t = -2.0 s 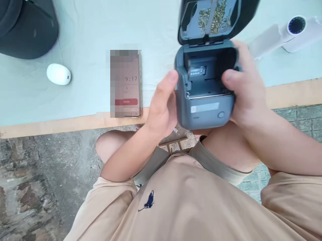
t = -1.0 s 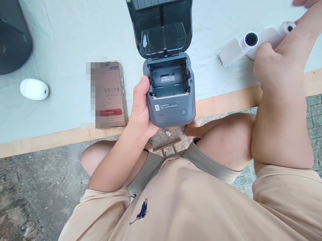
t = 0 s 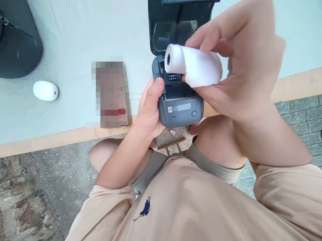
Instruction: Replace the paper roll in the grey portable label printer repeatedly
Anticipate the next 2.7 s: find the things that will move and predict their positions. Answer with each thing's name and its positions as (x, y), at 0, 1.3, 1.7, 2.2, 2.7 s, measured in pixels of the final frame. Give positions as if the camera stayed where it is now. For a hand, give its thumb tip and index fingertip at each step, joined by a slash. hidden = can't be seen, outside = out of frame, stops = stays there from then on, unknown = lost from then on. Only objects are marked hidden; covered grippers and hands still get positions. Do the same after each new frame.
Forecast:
grey portable label printer: (179, 90) (186, 97) (181, 93) stops
thick white paper roll with narrow core: (190, 62) (187, 97) (184, 113) stops
left hand: (157, 71)/(178, 69) (183, 107)/(171, 67) (181, 105)/(166, 63) (170, 80)/(174, 69) (150, 69)/(178, 73)

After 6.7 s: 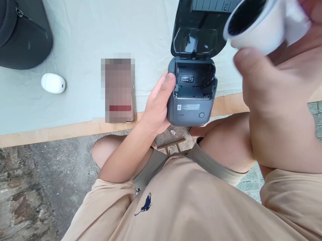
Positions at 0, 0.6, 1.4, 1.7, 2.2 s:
thin white paper roll with wide black core: hidden (193, 80) (194, 90) (195, 99) (192, 116)
left hand: (171, 71)/(190, 71) (175, 68)/(189, 65) (194, 94)/(182, 63) (197, 100)/(182, 64) (188, 85)/(187, 68)

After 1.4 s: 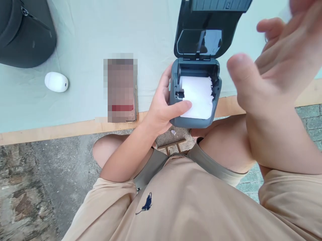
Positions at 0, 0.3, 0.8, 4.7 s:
thin white paper roll with wide black core: (196, 90) (198, 100) (195, 116) hidden
left hand: (197, 95)/(185, 64) (200, 100)/(185, 65) (191, 86)/(190, 69) (186, 76)/(192, 67)

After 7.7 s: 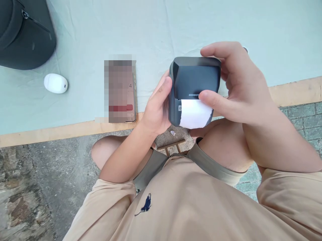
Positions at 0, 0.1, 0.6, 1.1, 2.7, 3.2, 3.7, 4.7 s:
thick white paper roll with narrow core: (195, 112) (195, 111) (192, 114) (199, 91) (264, 34) stops
thin white paper roll with wide black core: (245, 50) (245, 50) (245, 50) (245, 50) (245, 50) (231, 60) hidden (197, 87)
left hand: (171, 70)/(188, 70) (169, 70)/(189, 71) (168, 72)/(186, 77) (187, 84)/(192, 67) (180, 75)/(189, 65) (180, 76)/(189, 67) (188, 81)/(188, 65) (198, 95)/(186, 67)
right hand: (197, 97)/(194, 59) (198, 98)/(195, 60) (202, 95)/(203, 61) (253, 58)/(238, 45) (256, 54)/(284, 8) unknown

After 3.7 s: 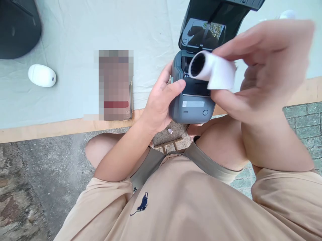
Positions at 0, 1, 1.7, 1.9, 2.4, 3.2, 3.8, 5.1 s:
grey portable label printer: (194, 87) (196, 82) (196, 81) (196, 81) (193, 80) (198, 81) (200, 85) (186, 78)
thin white paper roll with wide black core: hidden (199, 81) (197, 107) (198, 107) (192, 105) (206, 75) (208, 83) (250, 46)
left hand: (188, 77)/(188, 60) (199, 92)/(186, 61) (188, 77)/(189, 63) (190, 83)/(187, 65) (158, 66)/(187, 68) (185, 72)/(194, 62) (196, 80)/(195, 64) (162, 61)/(187, 62)

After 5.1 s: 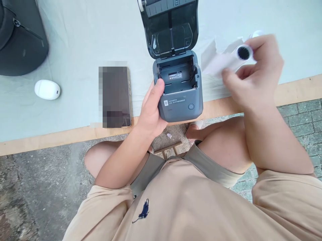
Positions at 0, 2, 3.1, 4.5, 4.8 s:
grey portable label printer: (178, 87) (186, 87) (191, 93) stops
thick white paper roll with narrow core: (255, 36) (211, 63) (193, 96) (184, 117) (186, 112)
thin white paper roll with wide black core: (230, 59) hidden (226, 67) stops
left hand: (156, 75)/(178, 74) (179, 79)/(181, 74) (192, 107)/(181, 77) (161, 77)/(181, 80) (163, 77)/(182, 81)
right hand: (219, 74)/(229, 60) (201, 86)/(212, 54) (228, 63)/outside (197, 110)/(196, 71) (208, 100)/(216, 61)

